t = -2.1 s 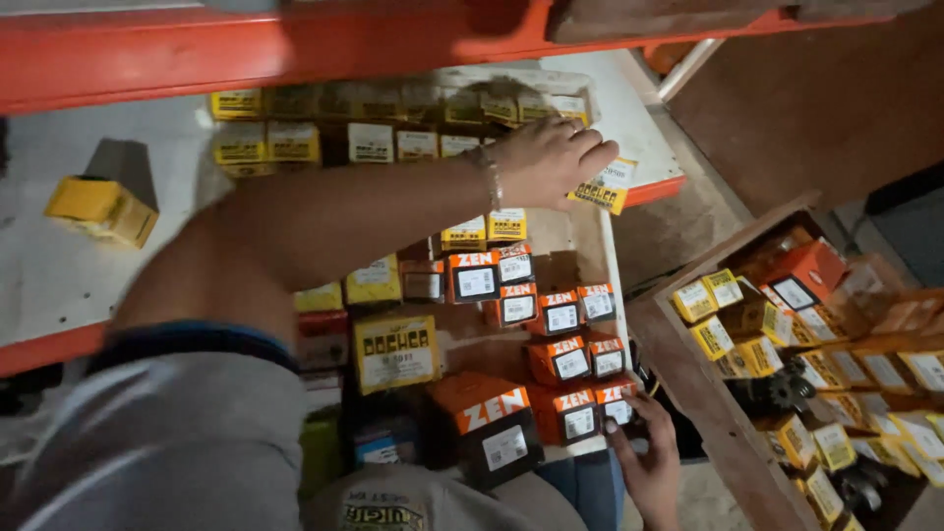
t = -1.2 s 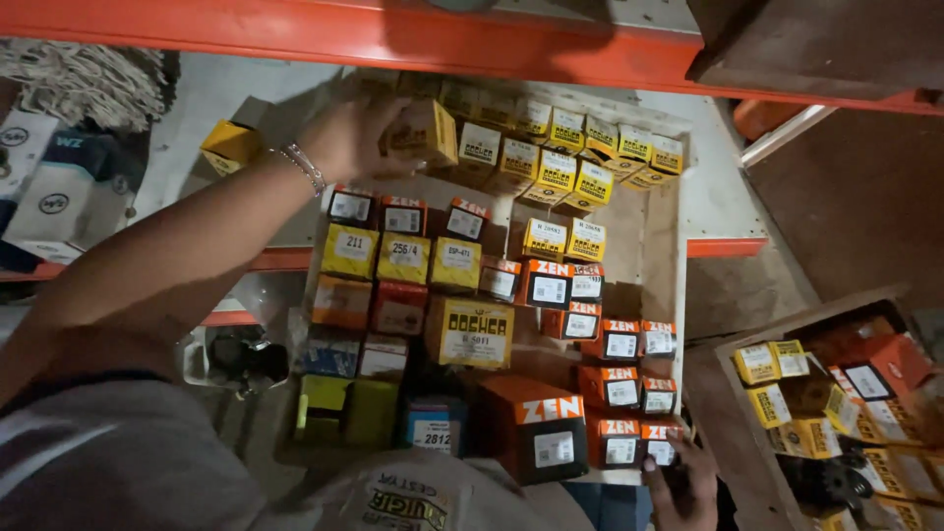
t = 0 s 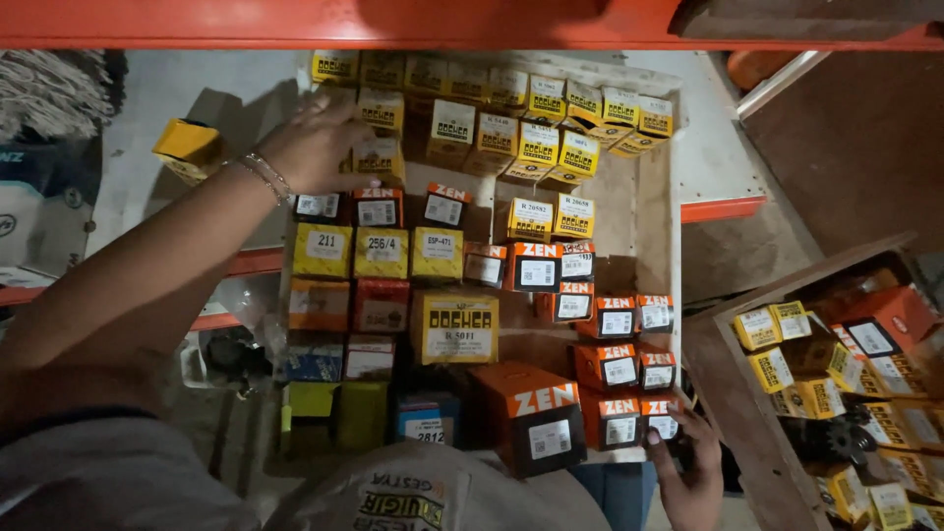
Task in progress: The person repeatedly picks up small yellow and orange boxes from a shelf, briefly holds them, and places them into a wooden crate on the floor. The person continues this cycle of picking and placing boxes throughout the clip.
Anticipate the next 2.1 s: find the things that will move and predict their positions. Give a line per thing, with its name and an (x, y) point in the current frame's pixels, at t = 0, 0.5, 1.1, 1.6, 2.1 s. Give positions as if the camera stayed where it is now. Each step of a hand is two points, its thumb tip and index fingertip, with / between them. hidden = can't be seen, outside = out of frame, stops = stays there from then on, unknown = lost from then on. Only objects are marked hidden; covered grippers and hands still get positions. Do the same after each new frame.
left hand: (372, 186)/(369, 144) (382, 180)/(369, 143) (466, 166)/(469, 109) (490, 172)/(498, 92) (515, 165)/(511, 110)
right hand: (657, 438)/(674, 413) (654, 440)/(672, 415) (673, 410)/(687, 391) (542, 187)/(587, 134) (565, 173)/(624, 128)

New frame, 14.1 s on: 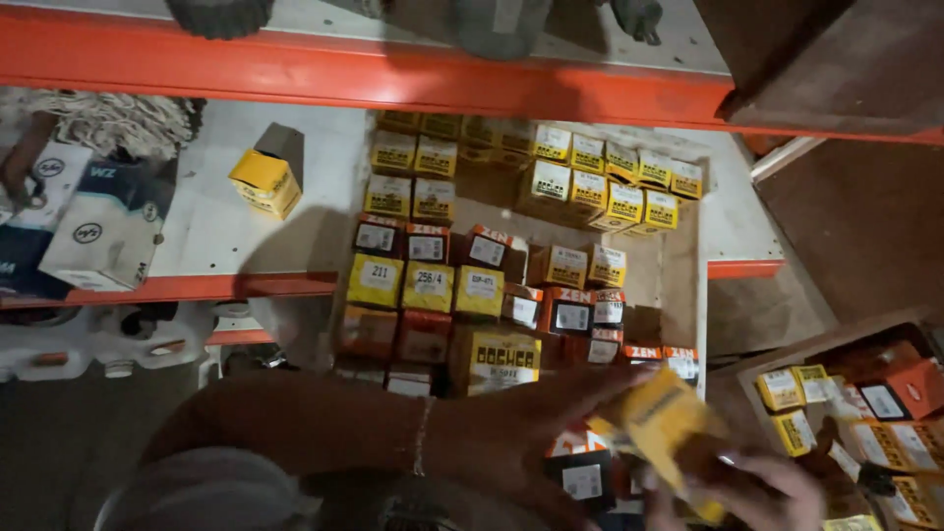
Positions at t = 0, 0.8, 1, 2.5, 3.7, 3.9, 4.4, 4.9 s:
yellow Docher box R 5248: (667, 428) (606, 464) (612, 457) (682, 428) (697, 430) (696, 432) (693, 428) (664, 369)
small yellow Docher box: (392, 152) (392, 152) (392, 152) hidden hidden hidden (489, 168) (472, 168)
small yellow Docher box: (435, 156) (435, 156) (435, 156) (438, 153) (514, 190) (516, 173) stops
left hand: outside/(645, 374) (578, 461)/(606, 344) (591, 443)/(613, 343) (477, 174)/(410, 150) (495, 219)/(511, 149) (504, 156)/(499, 153) (481, 202)/(501, 132) (670, 470)/(703, 308)
right hand: (660, 458)/(699, 477) (588, 447)/(604, 392) (594, 439)/(612, 388) (700, 437)/(712, 415) (654, 440)/(712, 420) (656, 443)/(715, 419) (653, 442)/(712, 418) (660, 380)/(717, 353)

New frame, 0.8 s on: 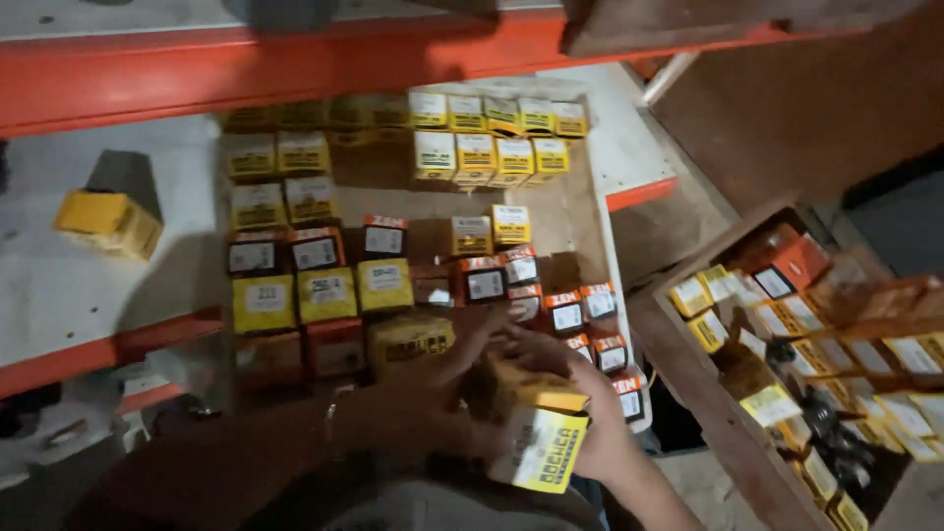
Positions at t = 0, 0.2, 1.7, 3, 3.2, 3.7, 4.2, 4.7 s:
yellow Docher box R 5248: (537, 428) (540, 420) (611, 363) (625, 360) (625, 362) (622, 360) (568, 321) (394, 199)
small yellow Docher box: (251, 155) (251, 155) hidden hidden hidden (363, 155) (345, 159) (345, 159)
small yellow Docher box: (302, 152) (302, 152) (307, 151) (398, 172) (396, 154) stops
left hand: (502, 438)/(513, 310) (506, 419)/(518, 308) (356, 164)/(278, 153) (388, 207)/(383, 130) (376, 139)/(374, 137) (369, 193)/(367, 114) (582, 424)/(584, 255) (409, 241)/(383, 141)
right hand: (515, 418)/(521, 359) (518, 409)/(527, 353) (626, 368)/(634, 343) (589, 382)/(636, 347) (592, 384)/(638, 346) (589, 384)/(636, 345) (572, 330)/(614, 292) (538, 362)/(585, 306)

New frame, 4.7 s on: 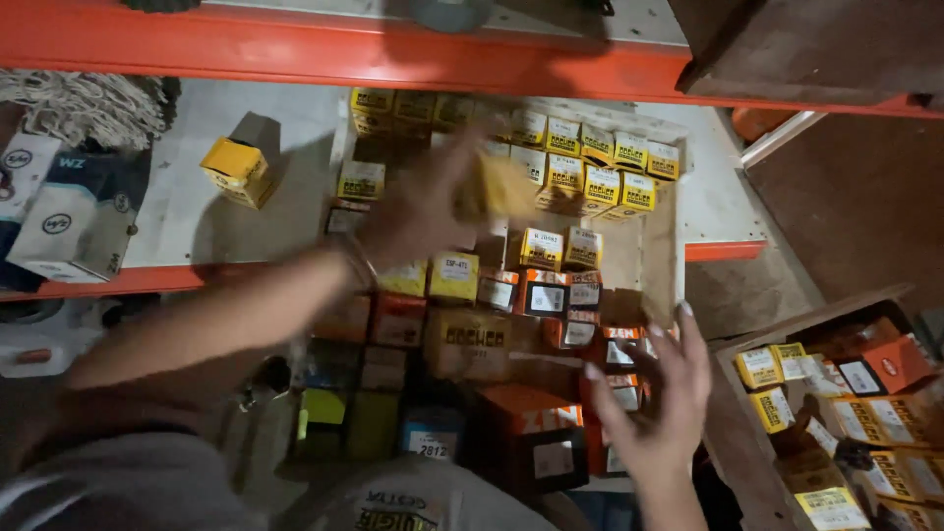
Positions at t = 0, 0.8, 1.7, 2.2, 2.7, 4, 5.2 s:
yellow Docher box R 5248: (494, 189) (380, 141) (381, 139) (369, 135) stops
small yellow Docher box: (451, 151) (451, 151) (451, 151) (455, 153) hidden (425, 150) (422, 147)
left hand: (498, 229)/(501, 133) (374, 163)/(387, 122) (391, 154)/(398, 110) (452, 192)/(471, 139) (449, 174)/(473, 138) (447, 156)/(436, 114) (406, 160)/(394, 171)
right hand: (593, 372)/(655, 326) (680, 440)/(713, 429) (700, 452)/(717, 447) (701, 466)/(722, 460) (697, 467)/(713, 461) (694, 477)/(714, 466) (680, 469)/(693, 459)

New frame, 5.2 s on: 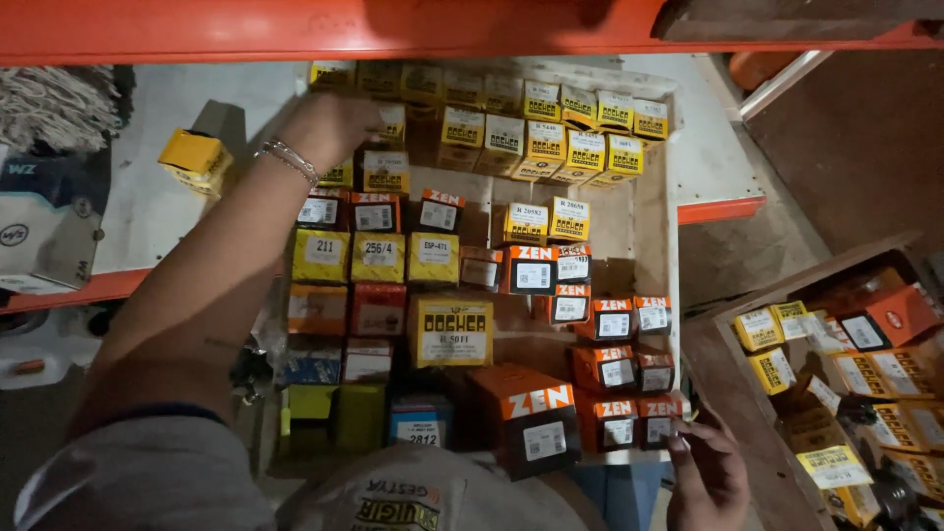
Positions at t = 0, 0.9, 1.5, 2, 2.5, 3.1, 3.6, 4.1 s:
small yellow Docher box: (463, 130) (463, 130) (467, 144) (428, 139) (427, 133) stops
pale-topped yellow Docher box: (504, 137) (504, 137) (504, 137) (504, 137) (504, 137) (518, 137) (549, 143) (541, 139)
small yellow Docher box: (546, 143) (546, 143) (546, 143) (546, 143) (546, 143) (552, 142) (584, 150) (582, 148)
small yellow Docher box: (586, 152) (586, 152) (586, 152) (586, 152) (586, 152) (593, 150) (625, 161) (619, 159)
small yellow Docher box: (624, 155) (624, 155) (624, 155) (624, 155) (624, 155) (634, 153) (664, 169) (657, 166)
left hand: (369, 140)/(358, 152) (426, 128)/(416, 144) (451, 160)/(472, 140) (431, 123)/(430, 124) (451, 153)/(469, 111) (525, 171)/(534, 94) (550, 173)/(560, 89) (394, 100)/(367, 64)

